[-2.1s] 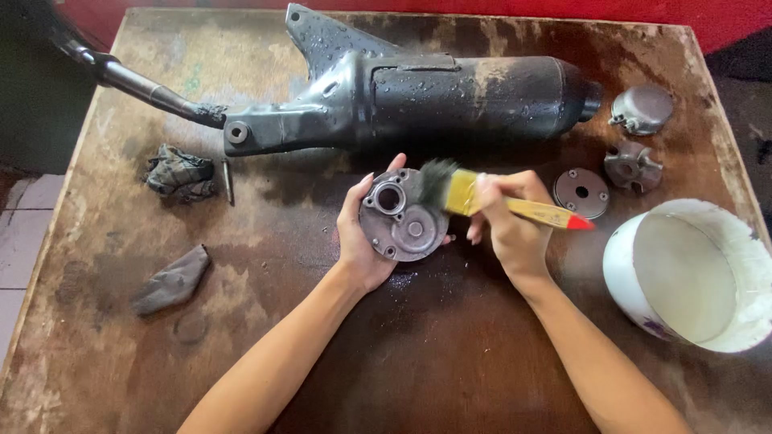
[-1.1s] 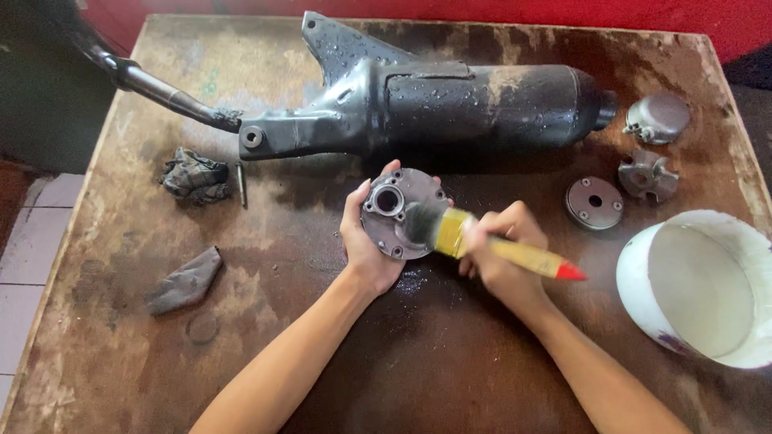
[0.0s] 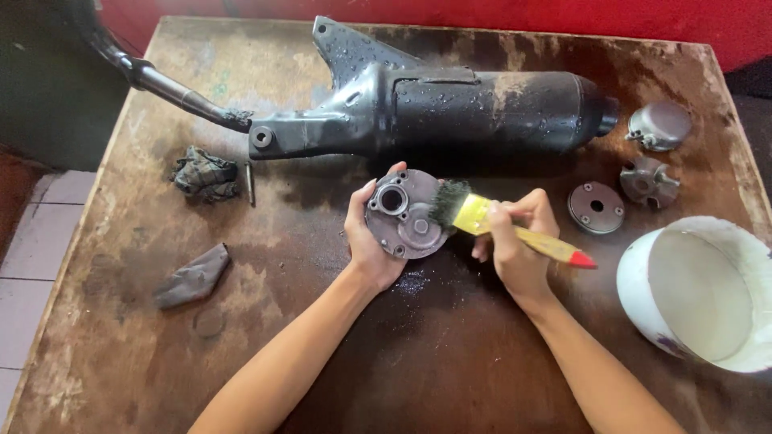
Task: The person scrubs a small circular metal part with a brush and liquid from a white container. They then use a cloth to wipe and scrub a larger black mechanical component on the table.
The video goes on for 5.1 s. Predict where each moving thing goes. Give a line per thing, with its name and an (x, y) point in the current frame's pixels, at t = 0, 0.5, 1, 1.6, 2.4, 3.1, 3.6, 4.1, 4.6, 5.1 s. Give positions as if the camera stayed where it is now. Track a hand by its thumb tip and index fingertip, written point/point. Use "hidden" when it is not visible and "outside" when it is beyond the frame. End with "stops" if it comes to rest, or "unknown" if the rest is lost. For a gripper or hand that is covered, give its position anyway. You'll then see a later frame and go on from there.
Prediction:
yellow paintbrush with red tip: (509, 229) (501, 234) (502, 242) (500, 244) (490, 252) (466, 276) (480, 273) (488, 247) (502, 243) (502, 232)
left hand: (369, 182)/(407, 163) (371, 185)/(410, 166) (389, 184)/(434, 168) (380, 187)/(414, 163) (357, 183)/(392, 157) (375, 184)/(413, 163) (367, 187)/(405, 163) (363, 182)/(399, 156) (366, 184)/(405, 161) (375, 185)/(414, 164)
right hand: (496, 207)/(507, 211) (490, 212)/(502, 215) (489, 219)/(502, 224) (484, 224)/(501, 225) (475, 237)/(491, 237) (443, 267)/(455, 262) (463, 258)/(476, 259) (477, 230)/(492, 234) (491, 220)/(505, 224) (492, 208)/(505, 216)

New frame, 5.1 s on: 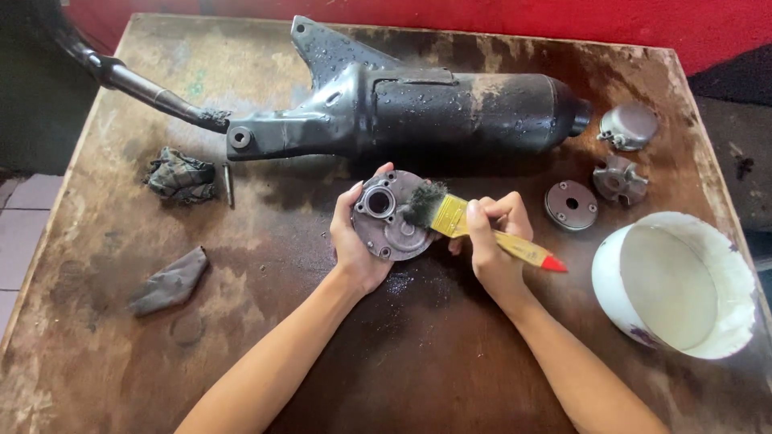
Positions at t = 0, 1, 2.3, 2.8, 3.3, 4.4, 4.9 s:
yellow paintbrush with red tip: (482, 229) (491, 217) (467, 243) (462, 268) (466, 246) (475, 239) (482, 225)
left hand: (356, 184)/(395, 163) (370, 185)/(406, 163) (347, 185)/(381, 161) (350, 188)/(385, 164) (352, 183)/(387, 163) (365, 186)/(401, 167) (374, 183)/(411, 161)
right hand: (473, 206)/(485, 213) (481, 198)/(491, 205) (454, 224)/(468, 231) (442, 250)/(458, 249) (455, 230)/(471, 233) (460, 219)/(477, 220) (477, 204)/(487, 209)

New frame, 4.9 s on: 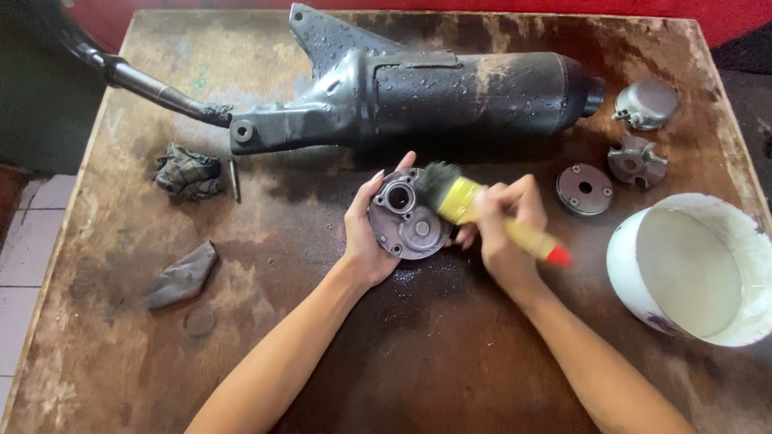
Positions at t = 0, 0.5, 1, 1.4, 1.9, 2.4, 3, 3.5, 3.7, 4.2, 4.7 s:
round silver metal gear cover: (410, 215) (401, 207) (400, 207) (402, 211) (397, 205) (406, 206) (390, 200) (391, 202) (393, 204) (409, 217) (411, 217)
yellow paintbrush with red tip: (490, 215) (494, 220) (481, 234) (480, 237) (486, 222) (460, 265) (465, 265) (472, 238) (487, 216) (498, 209) (494, 209)
left hand: (378, 174)/(416, 152) (364, 172)/(399, 146) (360, 173)/(400, 150) (362, 174)/(403, 152) (357, 170)/(398, 147) (368, 174)/(403, 153) (343, 176)/(382, 142) (346, 175)/(386, 143) (348, 175)/(387, 146) (377, 175)/(425, 161) (377, 171)/(423, 162)
right hand: (485, 193)/(494, 198) (482, 195)/(491, 204) (465, 210)/(476, 222) (463, 221)/(479, 223) (473, 202)/(483, 208) (437, 250)/(448, 247) (443, 245)/(458, 251) (458, 225)/(474, 225) (477, 195)/(486, 206) (491, 184)/(499, 197) (484, 190)/(492, 192)

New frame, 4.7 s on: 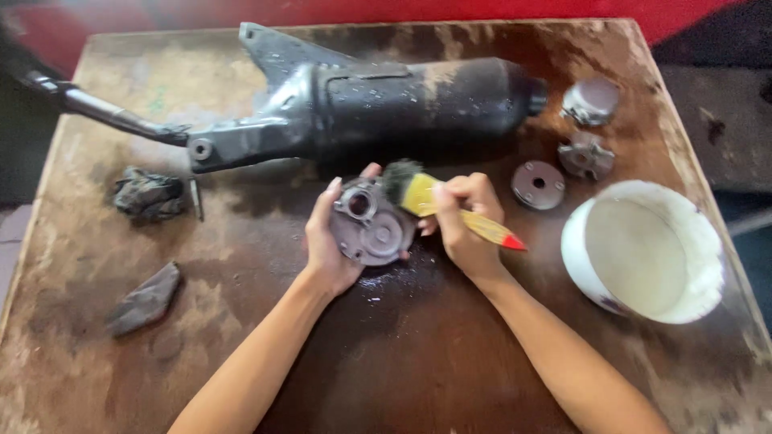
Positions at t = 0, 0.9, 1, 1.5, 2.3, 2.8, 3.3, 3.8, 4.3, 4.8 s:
round silver metal gear cover: (373, 222) (362, 216) (364, 215) (367, 211) (359, 210) (359, 210) (367, 218) (377, 229) (368, 222) (369, 220)
yellow paintbrush with red tip: (451, 209) (732, 195) (648, 195) (461, 206) (453, 225) (460, 220) (453, 221) (468, 208) (459, 233) (451, 251)
left hand: (334, 179)/(381, 167) (327, 176)/(369, 159) (323, 177)/(368, 157) (323, 182)/(364, 157) (311, 185)/(350, 156) (314, 185)/(353, 157) (328, 186)/(371, 162) (341, 182)/(397, 176) (308, 176)/(392, 170) (314, 175)/(394, 175)
right hand: (440, 191)/(448, 192) (689, 161)/(702, 182) (618, 156)/(633, 171) (432, 195)/(445, 204) (447, 201)/(457, 209) (448, 199)/(458, 207) (434, 209)/(447, 218) (455, 193)/(470, 209) (441, 221)/(455, 229) (434, 234)/(449, 237)

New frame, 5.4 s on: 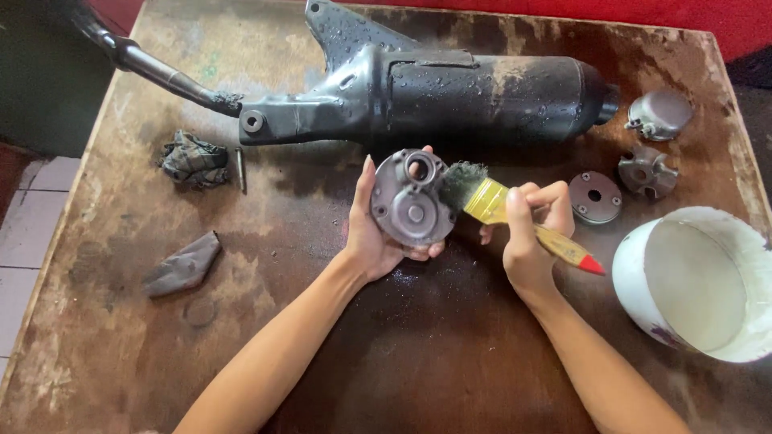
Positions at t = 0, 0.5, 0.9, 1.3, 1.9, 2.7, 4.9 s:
round silver metal gear cover: (414, 199) (415, 187) (410, 192) (409, 190) (405, 207) (415, 216) (548, 263)
yellow paintbrush with red tip: (519, 218) (525, 223) (487, 255) (510, 234) (492, 266) (495, 223) hidden
left hand: (363, 160)/(434, 153) (375, 172)/(419, 172) (365, 167)/(434, 155) (373, 172)/(432, 151) (369, 166)/(426, 145) (416, 179)/(444, 156) (363, 154)/(353, 53)
right hand: (511, 202)/(521, 214) (511, 204)/(524, 219) (476, 227)/(492, 232) (508, 208)/(522, 216) (478, 239)/(496, 246) (469, 198)/(478, 173) unknown

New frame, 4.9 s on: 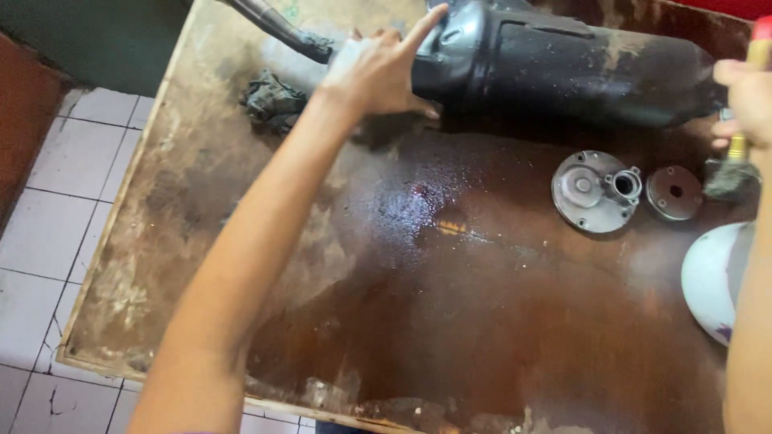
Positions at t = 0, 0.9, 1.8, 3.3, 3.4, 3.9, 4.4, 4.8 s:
yellow paintbrush with red tip: hidden (678, 181) (639, 116) (676, 66) stops
black motorcycle exhaust muffler: (513, 66) (444, 129) (443, 178) (438, 166) (438, 166) (422, 165) (423, 168) (431, 175)
crumpled dark patterned rag: (273, 102) (273, 102) hidden (593, 152) (593, 175) (592, 125) (525, 161) (581, 134)
left hand: (431, 113)/(443, 0) (341, 160)/(371, 67) (307, 184)/(278, 176) (489, 190)/(493, 131) (443, 144)/(436, 75) (402, 74)/(362, 89) (474, 117)/(439, 123) (496, 125)/(457, 139)

